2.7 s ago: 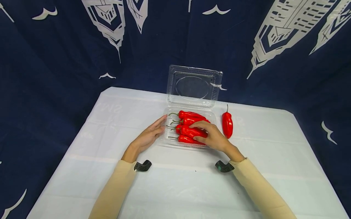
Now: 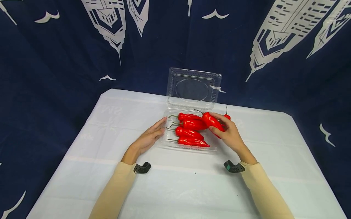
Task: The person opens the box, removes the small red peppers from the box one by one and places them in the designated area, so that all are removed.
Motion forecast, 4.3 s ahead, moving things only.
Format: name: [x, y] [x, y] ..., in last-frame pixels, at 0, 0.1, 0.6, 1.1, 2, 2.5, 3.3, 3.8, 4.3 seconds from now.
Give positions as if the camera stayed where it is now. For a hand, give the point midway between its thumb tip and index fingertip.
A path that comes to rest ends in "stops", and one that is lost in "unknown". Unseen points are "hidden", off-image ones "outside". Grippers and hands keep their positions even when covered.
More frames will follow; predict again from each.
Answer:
small red pepper: [213, 122] [215, 123] [225, 120] [233, 121] [239, 126] [237, 127] stops
right hand: [214, 121] [216, 120] [227, 117] [237, 115] [246, 118] [243, 120] [242, 121] [241, 121] [244, 120]

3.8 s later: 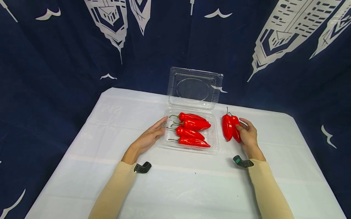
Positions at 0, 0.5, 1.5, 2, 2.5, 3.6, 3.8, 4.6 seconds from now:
right hand: [243, 121] [245, 120] [236, 115] [223, 115] [210, 122] [199, 125] stops

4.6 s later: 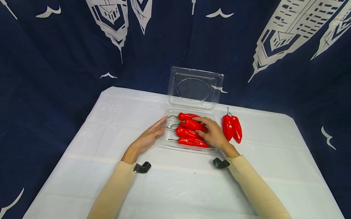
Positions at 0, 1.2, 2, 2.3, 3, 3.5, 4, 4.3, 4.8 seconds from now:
small red pepper: [195, 126] [201, 120] [214, 117] [222, 117] [237, 117] [245, 121] [251, 124] [251, 125] [249, 129]
right hand: [198, 125] [205, 120] [219, 116] [227, 115] [243, 114] [251, 115] [258, 118] [258, 120] [256, 124]

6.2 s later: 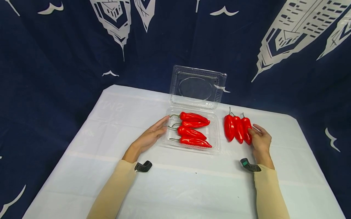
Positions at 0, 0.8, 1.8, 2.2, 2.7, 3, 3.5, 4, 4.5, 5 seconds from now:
right hand: [256, 126] [259, 126] [249, 117] [237, 118] [220, 124] [213, 127] [200, 137] [197, 138] [196, 140] [193, 140]

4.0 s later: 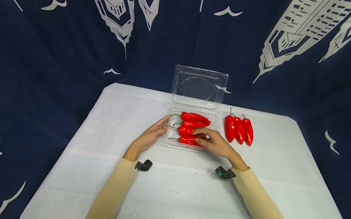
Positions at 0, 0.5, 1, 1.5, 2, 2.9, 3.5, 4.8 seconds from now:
small red pepper: [192, 141] [192, 141] [192, 140] [193, 140] [194, 140] [212, 127] [228, 126] [260, 126]
right hand: [198, 138] [197, 140] [194, 140] [196, 141] [197, 139] [215, 126] [231, 124] [264, 124]

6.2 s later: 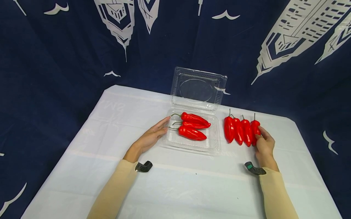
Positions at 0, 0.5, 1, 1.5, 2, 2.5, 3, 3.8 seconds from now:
right hand: [262, 130] [261, 130] [264, 129] [266, 125] [259, 116] [235, 119] [216, 125] [202, 131]

